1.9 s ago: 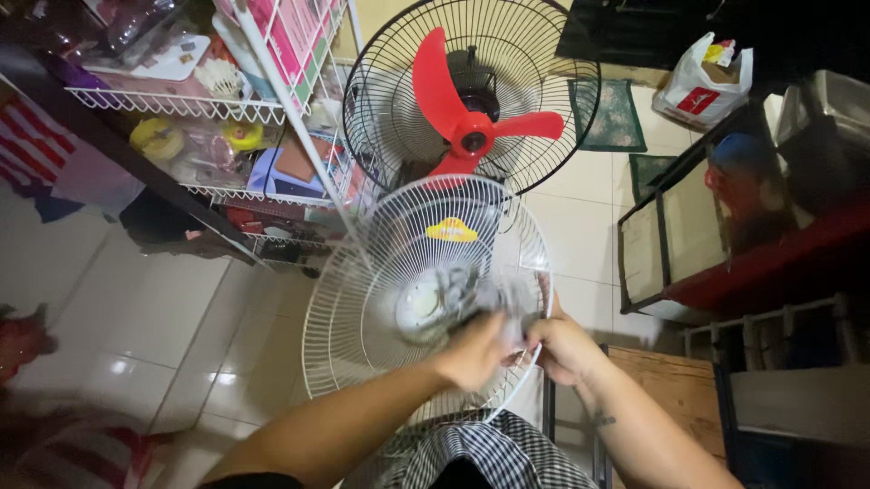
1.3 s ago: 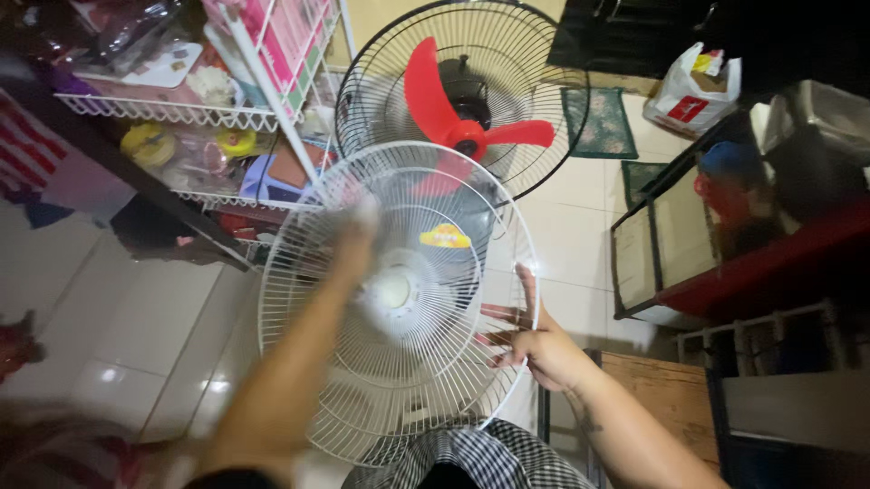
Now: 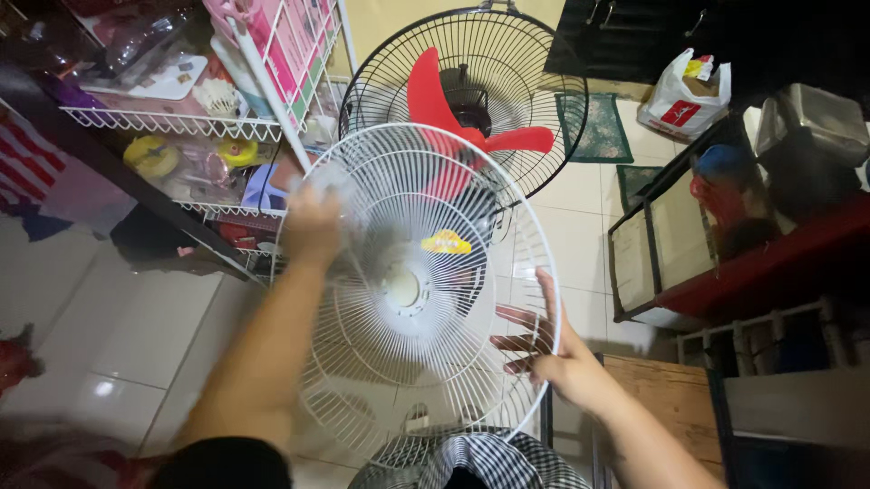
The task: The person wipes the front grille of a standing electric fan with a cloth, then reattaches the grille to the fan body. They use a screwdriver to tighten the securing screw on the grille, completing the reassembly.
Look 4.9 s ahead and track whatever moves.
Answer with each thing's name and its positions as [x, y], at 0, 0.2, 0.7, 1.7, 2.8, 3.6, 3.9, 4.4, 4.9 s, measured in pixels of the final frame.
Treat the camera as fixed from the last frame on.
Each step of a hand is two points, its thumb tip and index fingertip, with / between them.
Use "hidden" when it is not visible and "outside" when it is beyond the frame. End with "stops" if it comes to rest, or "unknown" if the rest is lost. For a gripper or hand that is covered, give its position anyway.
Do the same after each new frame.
white wire fan grille: [412, 288] [423, 287] [397, 297] [390, 299] [414, 272] [389, 264] [414, 265] [459, 229] [441, 219]
grey cloth: [333, 201] [317, 278] [480, 332] [450, 239] [316, 238] [435, 242] [426, 244] [376, 297] [469, 253]
left hand: [341, 216]/[340, 191] [326, 286]/[312, 280] [464, 335]/[488, 310] [447, 235]/[450, 226] [315, 250]/[316, 245] [433, 252]/[439, 233] [465, 276]/[478, 251] [382, 317]/[394, 313] [485, 288]/[500, 262]
right hand: [536, 373]/[541, 267] [548, 376]/[556, 271] [518, 371]/[527, 271] [517, 386]/[523, 284] [528, 373]/[540, 271] [515, 334]/[512, 245] [528, 323]/[522, 246] [596, 302]/[590, 219] [578, 305]/[571, 224]

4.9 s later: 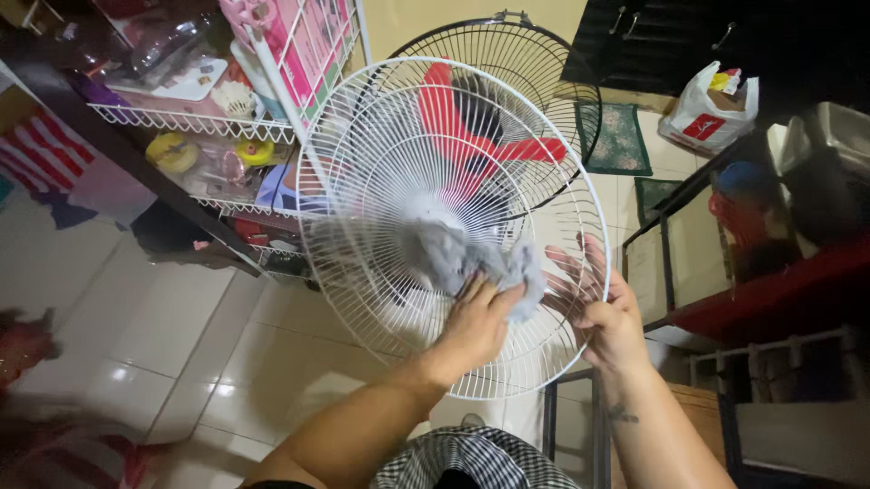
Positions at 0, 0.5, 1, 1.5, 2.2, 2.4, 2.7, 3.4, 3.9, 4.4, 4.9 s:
white wire fan grille: [449, 231] [452, 240] [449, 273] [431, 277] [439, 233] [418, 235] [420, 243] [422, 271] [412, 275] [430, 280] [421, 304]
grey cloth: [476, 265] [451, 249] [449, 280] [499, 244] [440, 320] [515, 345] [515, 330] [462, 294] [470, 297] [506, 353] [348, 403]
left hand: [491, 301]/[507, 275] [449, 279]/[457, 255] [435, 242]/[424, 218] [512, 275]/[524, 251] [440, 333]/[443, 313] [520, 347]/[520, 307] [507, 349]/[523, 314] [484, 243]/[456, 177] [479, 258]/[487, 230] [515, 381]/[529, 347] [362, 473]/[384, 403]
right hand: [584, 323]/[580, 240] [579, 330]/[579, 244] [570, 344]/[561, 263] [570, 349]/[555, 268] [570, 305]/[577, 218] [546, 303]/[544, 224] [557, 308]/[556, 233] [546, 332]/[544, 260] [532, 342]/[532, 268] [554, 329]/[551, 264] [555, 293]/[543, 255]

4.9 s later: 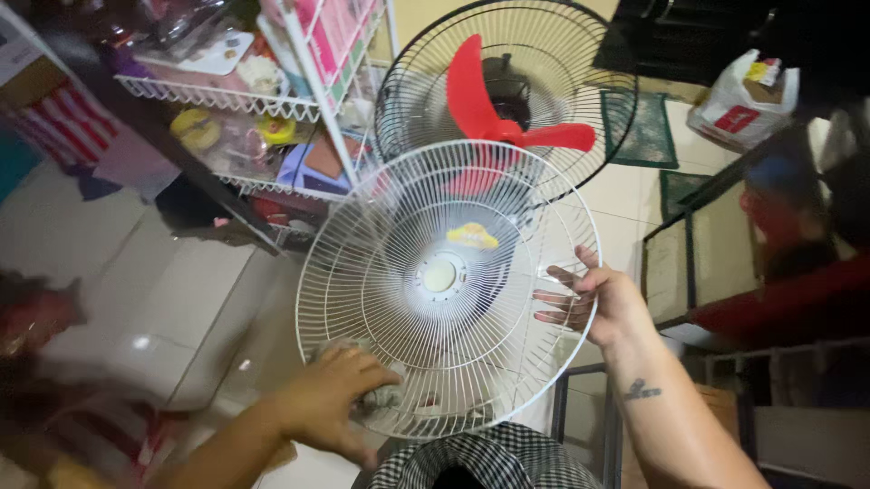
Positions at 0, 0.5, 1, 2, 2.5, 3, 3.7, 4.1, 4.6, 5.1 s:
white wire fan grille: [443, 284] [433, 314] [454, 316] [490, 279] [502, 265] [494, 278] [489, 271] [508, 283] [495, 294] [497, 290]
grey cloth: [364, 374] [338, 348] [425, 235] [491, 266] [450, 261] [440, 321] [431, 290] [493, 334] [430, 286] [439, 181]
left hand: [373, 442]/[399, 378] [330, 368]/[359, 346] [394, 268]/[438, 235] [517, 293]/[509, 261] [441, 257]/[437, 247] [440, 288]/[448, 294] [416, 242]/[415, 236] [489, 309]/[485, 287] [443, 239]/[437, 224] [455, 174]/[442, 159]
right hand: [581, 285]/[571, 247] [569, 283]/[559, 273] [518, 359]/[491, 347] [581, 268]/[547, 245] [599, 283]/[558, 244] [567, 346]/[536, 273] [566, 352]/[528, 278] [573, 347]/[535, 285] [574, 376]/[522, 309] [569, 374]/[515, 311]

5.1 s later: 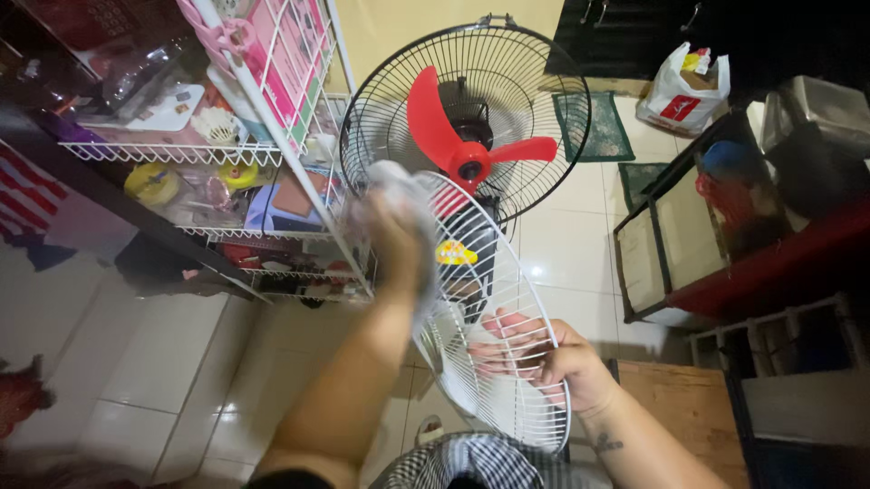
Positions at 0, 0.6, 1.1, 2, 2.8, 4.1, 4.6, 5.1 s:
white wire fan grille: [476, 310] [461, 307] [471, 286] [468, 311] [500, 278] [476, 306] [459, 300] [469, 286]
grey cloth: [401, 211] [378, 281] [417, 302] [452, 221] [497, 358] [693, 310] [587, 293] [546, 266]
left hand: [416, 202]/[400, 189] [370, 231]/[359, 224] [434, 324]/[423, 306] [437, 219]/[425, 208] [482, 332]/[490, 323] [512, 283]/[449, 274] [459, 227]/[413, 238] [539, 269]/[480, 265]
right hand: [559, 382]/[497, 327] [561, 397]/[492, 337] [583, 347]/[516, 281] [570, 389]/[506, 331] [579, 357]/[534, 309] [651, 297]/[644, 275] [593, 270]/[577, 270] [569, 271]/[562, 250]

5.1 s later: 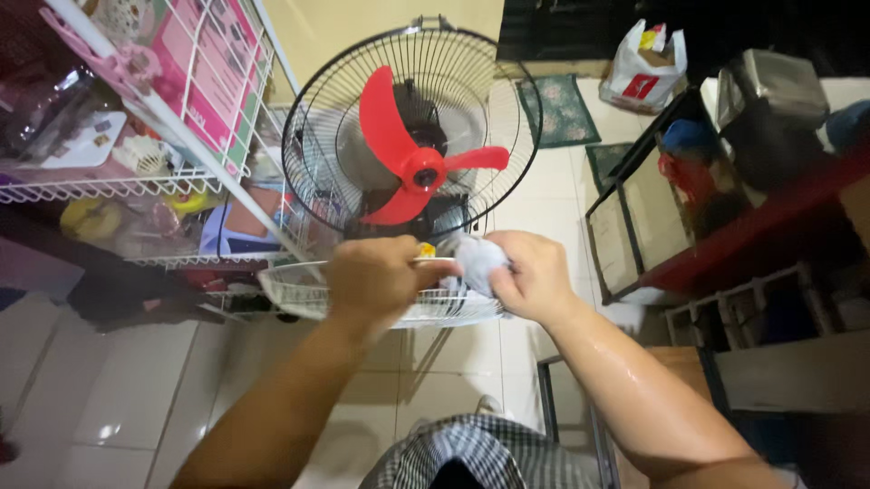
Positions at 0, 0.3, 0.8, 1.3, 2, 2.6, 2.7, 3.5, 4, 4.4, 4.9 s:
white wire fan grille: [394, 296] [392, 289] [410, 261] [398, 311] [392, 269] [415, 297] [406, 294] [415, 221] [411, 306] [415, 329] [431, 354]
grey cloth: [476, 265] [523, 261] [590, 225] [469, 255] [562, 268] [474, 248] [494, 246] [577, 279] [542, 312] [445, 333] [441, 345]
left hand: [458, 273]/[403, 274] [388, 232]/[347, 250] [249, 203]/[238, 244] [471, 280]/[427, 268] [204, 207]/[222, 228] [445, 250]/[407, 261] [419, 246]/[379, 263] [200, 204]/[225, 198] [388, 271]/[325, 277] [408, 319]/[349, 289] [440, 347]/[391, 314]
right hand: [498, 269]/[490, 248] [548, 253]/[531, 237] [590, 196]/[564, 207] [477, 248]/[478, 249] [566, 236]/[558, 234] [488, 234]/[487, 237] [509, 231]/[501, 231] [602, 226]/[576, 224] [532, 294]/[522, 308] [441, 344]/[430, 355] [434, 352]/[427, 363]

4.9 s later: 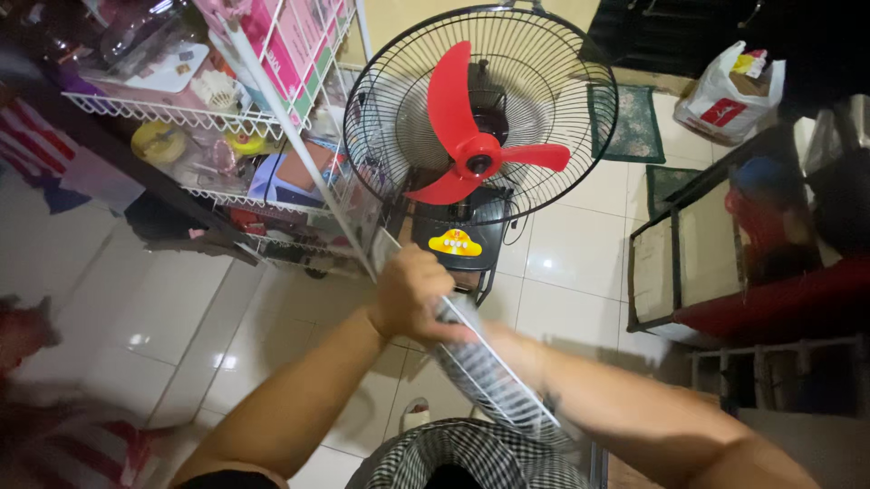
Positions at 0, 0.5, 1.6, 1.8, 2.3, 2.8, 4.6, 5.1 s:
white wire fan grille: [462, 346] [466, 318] [555, 317] [540, 319] [545, 306] [563, 301] [559, 335] [548, 304]
grey cloth: [465, 340] [536, 417] [547, 310] [532, 317] [567, 309] [531, 249] [682, 347] hidden
left hand: [473, 341]/[430, 298] [488, 317]/[454, 287] [462, 319]/[481, 239] [461, 312]/[475, 238] [449, 299]/[473, 222] [462, 323]/[489, 231] [484, 327]/[525, 272] [485, 281]/[519, 233]
right hand: [458, 344]/[448, 353] [532, 408]/[489, 380] [527, 349]/[547, 323] [524, 340]/[526, 318] [563, 301]/[568, 284] [528, 260]/[532, 245] [745, 333]/[720, 322] unknown

